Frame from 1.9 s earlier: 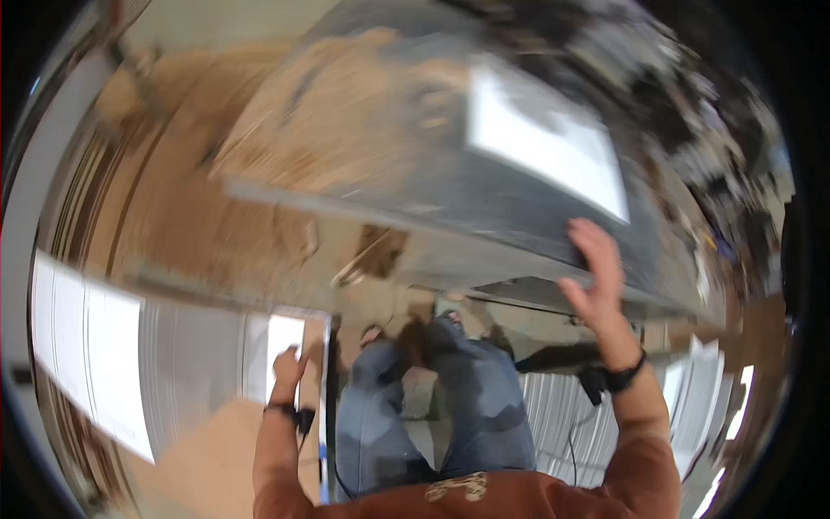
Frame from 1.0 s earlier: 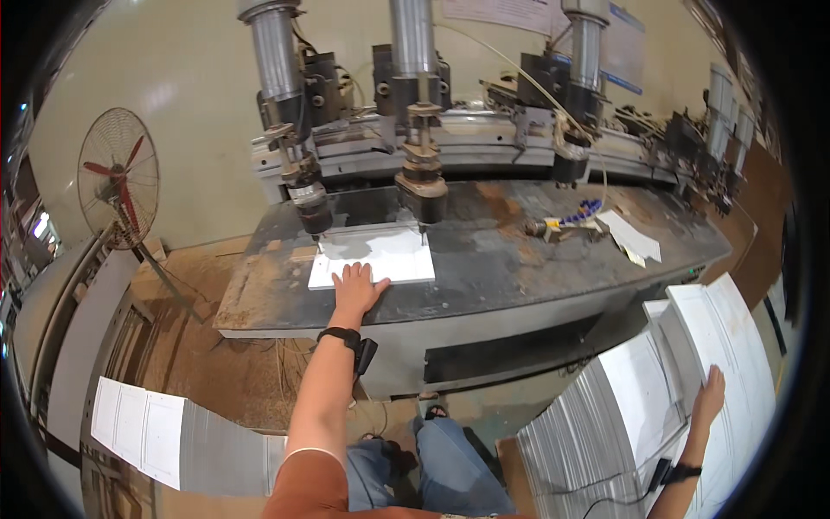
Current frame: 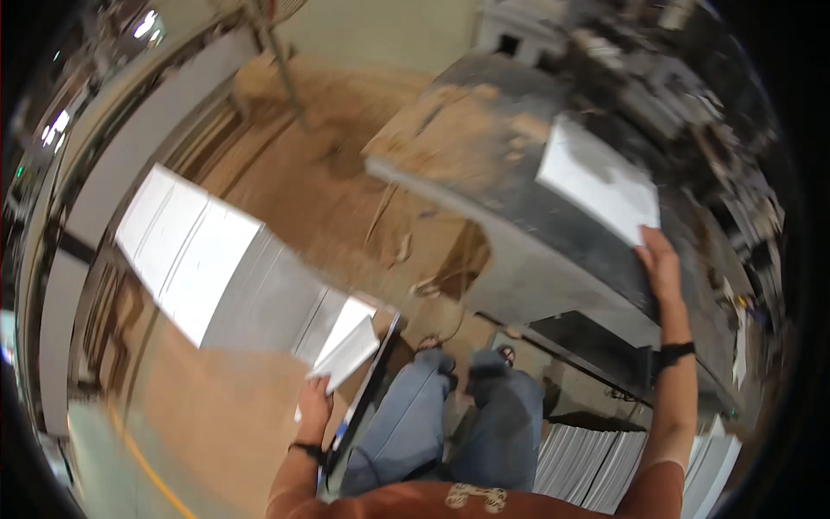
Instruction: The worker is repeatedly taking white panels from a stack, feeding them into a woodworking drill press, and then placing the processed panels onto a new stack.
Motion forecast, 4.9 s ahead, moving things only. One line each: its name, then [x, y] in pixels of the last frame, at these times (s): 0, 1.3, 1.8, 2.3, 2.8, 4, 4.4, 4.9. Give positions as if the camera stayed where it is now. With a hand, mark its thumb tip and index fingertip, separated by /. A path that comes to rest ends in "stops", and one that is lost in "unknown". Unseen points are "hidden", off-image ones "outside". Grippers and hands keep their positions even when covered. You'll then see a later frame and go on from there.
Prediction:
white panel: [342, 359] [357, 333] [357, 333] hidden hidden hidden hidden hidden
white panel: [602, 182] [581, 193] [573, 181] [366, 335] [330, 342] [338, 324] stops
white panel: hidden [711, 486] [713, 375] [607, 188] [618, 191] [598, 191] [514, 296] [339, 346]
white panel: hidden hidden hidden hidden hidden [712, 473] [655, 284] [599, 178]
left hand: [329, 394]/[329, 376] [372, 297]/[369, 282] [606, 238]/[596, 206] [337, 380]/[347, 361] [329, 351]/[327, 333] [603, 245]/[589, 204] [457, 331]/[484, 320] [328, 387]/[326, 368]

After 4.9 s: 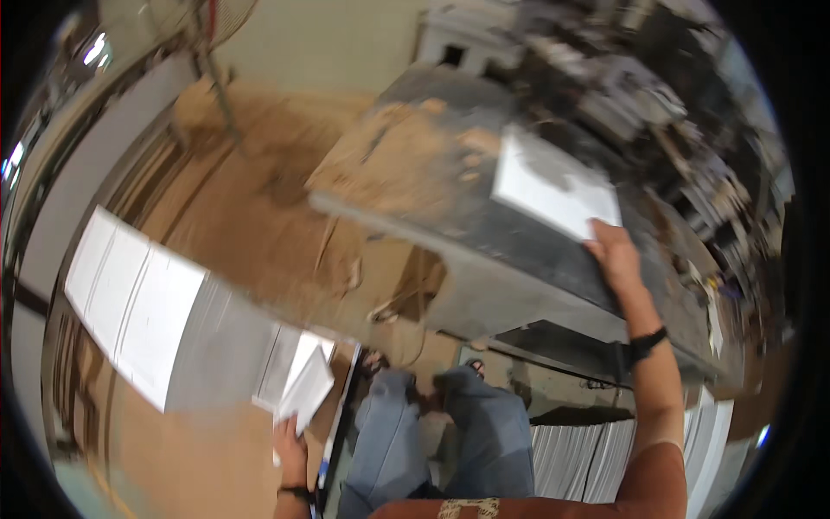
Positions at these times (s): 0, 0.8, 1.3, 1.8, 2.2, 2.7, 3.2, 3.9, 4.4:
white panel: [305, 392] [302, 365] [302, 365] [302, 365] [302, 365] hidden hidden hidden hidden
white panel: [558, 188] [561, 196] [561, 196] [525, 281] [324, 386] [298, 376] [301, 369] [301, 369] hidden
white panel: hidden hidden [707, 442] [630, 287] [560, 191] [563, 196] [563, 196] [564, 194] [383, 382]
white panel: hidden hidden hidden hidden hidden hidden [712, 440] [700, 404] [583, 223]
left hand: [301, 434]/[295, 415] [316, 397]/[288, 373] [516, 269]/[527, 250] [483, 318]/[514, 298] [308, 430]/[307, 413] [309, 394]/[301, 372] [311, 385]/[291, 362] [568, 253]/[561, 215] [345, 420]/[360, 408]
right hand: [592, 246]/[597, 224] [736, 399]/[748, 392] [686, 481]/[692, 478] [658, 340]/[658, 321] [601, 254]/[603, 232] [641, 271]/[644, 246] [707, 424]/[727, 419] [689, 458]/[697, 447] [606, 280]/[611, 259]

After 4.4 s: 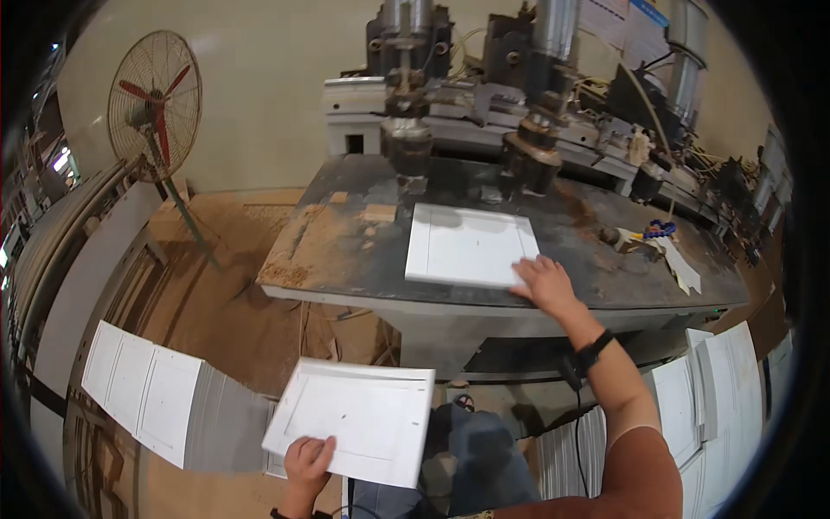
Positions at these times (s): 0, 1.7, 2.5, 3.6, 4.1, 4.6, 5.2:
white panel: [350, 419] [294, 434] [294, 434] hidden hidden hidden hidden
white panel: [472, 247] [462, 229] [332, 434] [303, 443] [289, 432] stops
white panel: hidden [713, 378] [469, 245] [457, 232] [457, 232] [458, 268] [307, 456]
white panel: hidden hidden hidden hidden [711, 384] [602, 297] [460, 227]
left hand: [326, 454]/[334, 441] [464, 275]/[458, 249] [321, 476]/[321, 460] [320, 464]/[294, 448] [365, 338]/[356, 318] [461, 317]/[456, 289] [312, 491]/[305, 474]
right hand: [521, 284]/[520, 264] [711, 413]/[715, 403] [517, 282]/[520, 262] [665, 312]/[669, 295] [706, 424]/[714, 418] [658, 351]/[654, 335] [509, 261]/[506, 239]

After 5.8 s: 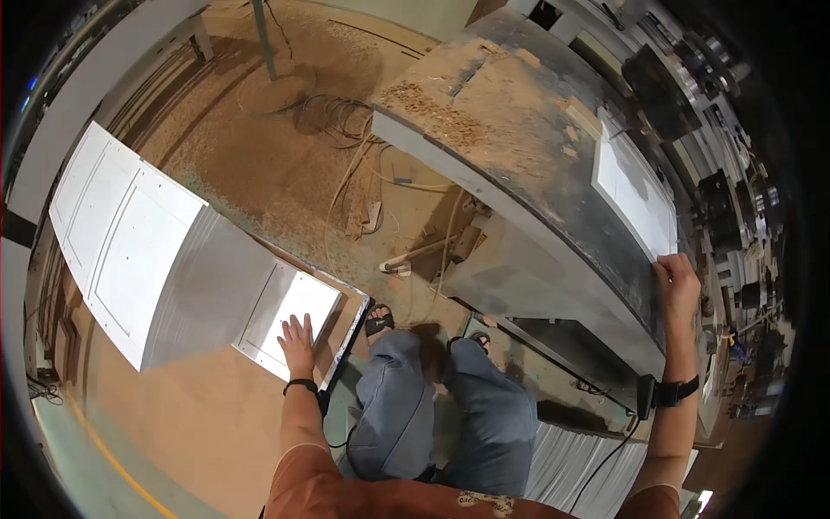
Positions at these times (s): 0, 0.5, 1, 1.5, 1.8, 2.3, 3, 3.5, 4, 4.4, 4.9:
white panel: [290, 323] [293, 322] [293, 322] [293, 322] [288, 323] [294, 322] [359, 401] stops
white panel: [637, 197] [634, 184] [640, 204] [640, 204] [640, 204] [640, 204] [640, 204] [640, 204] [642, 202] [612, 276] [321, 380]
white panel: hidden hidden hidden hidden hidden hidden [672, 499] [670, 491] [670, 488] [716, 391] [648, 217]
left hand: [305, 340]/[306, 314] [338, 365]/[332, 363] [266, 392]/[275, 396] [262, 367]/[278, 363] [256, 372]/[275, 365] [258, 368]/[273, 362] [307, 332]/[307, 328] [330, 310]/[331, 281] [627, 241]/[621, 196] [559, 308]/[583, 288] [289, 419]/[283, 410]
right hand: [660, 266]/[664, 262] [657, 247]/[661, 245] [503, 340]/[509, 311] [358, 289]/[363, 283] [317, 297]/[330, 290] [321, 296]/[335, 289] [607, 471]/[638, 468] [644, 484]/[651, 488] [646, 509]/[650, 506] [696, 422]/[702, 411] [644, 270]/[650, 251]

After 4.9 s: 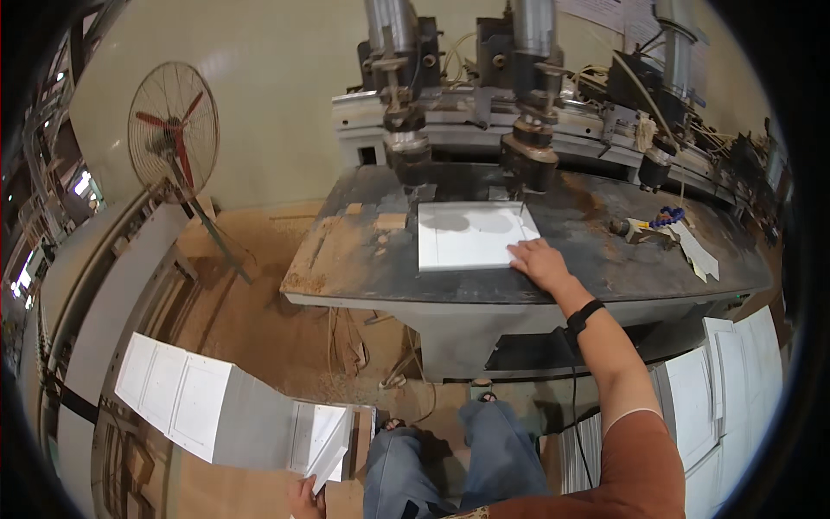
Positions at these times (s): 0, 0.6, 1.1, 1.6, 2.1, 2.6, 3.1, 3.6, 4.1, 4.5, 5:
white panel: [331, 449] [311, 443] [330, 444] [317, 431] [317, 431] [317, 431] [317, 431] [317, 431] hidden hidden hidden
white panel: [477, 235] [466, 234] [466, 234] [466, 234] [467, 234] [465, 276] [380, 417] [332, 443] [317, 443] [327, 446] [310, 436]
white panel: hidden hidden hidden [733, 378] [729, 379] [721, 357] [496, 281] [463, 230] stops
left hand: [322, 486]/[313, 477] [317, 459]/[310, 440] [355, 459]/[332, 437] [354, 370]/[353, 358] [460, 269]/[447, 244] [438, 315]/[436, 294] [349, 453]/[352, 439] [333, 481]/[325, 464] [328, 455]/[318, 439] [350, 458]/[322, 442] [394, 334]/[394, 320]
right hand: [513, 265]/[512, 249] [539, 263]/[533, 251] [697, 326]/[699, 314] [716, 422]/[733, 410] [706, 404]/[729, 402] [711, 406]/[714, 394] [548, 305]/[539, 289] [511, 264]/[506, 245] [561, 268]/[554, 241] [707, 320]/[715, 292] [710, 405]/[722, 388]

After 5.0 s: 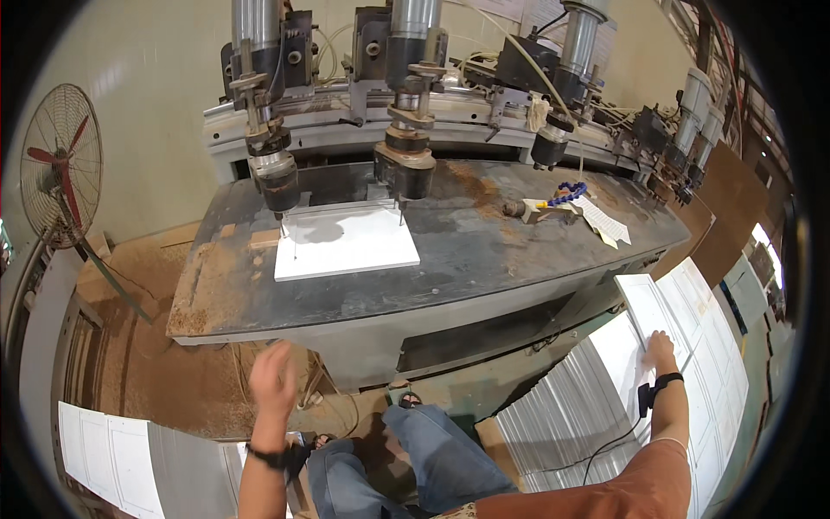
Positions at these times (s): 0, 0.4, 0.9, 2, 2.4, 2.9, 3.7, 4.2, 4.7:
white panel: [345, 241] [347, 258] [303, 454] [256, 478] [248, 474] [248, 474] [248, 474] hidden hidden
white panel: [650, 318] [634, 309] [384, 260] [342, 242] [342, 242] [342, 240] [266, 478] [245, 481] [262, 479]
white panel: hidden hidden hidden hidden [644, 366] [595, 345] [361, 240] [352, 237] [352, 237]
left hand: [290, 362]/[286, 347] [371, 305]/[345, 277] [287, 495]/[286, 478] [296, 489]/[265, 476] [277, 470]/[255, 460] [368, 269]/[347, 249] outside/[265, 504] [257, 495]/[242, 477] [296, 490]/[263, 475]
right hand: [647, 359]/[657, 341] [665, 341]/[667, 333] [458, 280]/[446, 265] [625, 301]/[631, 279] [630, 429]/[658, 395] [627, 409]/[633, 387] [417, 265]/[415, 246] [438, 250]/[432, 226] [624, 410]/[642, 388]

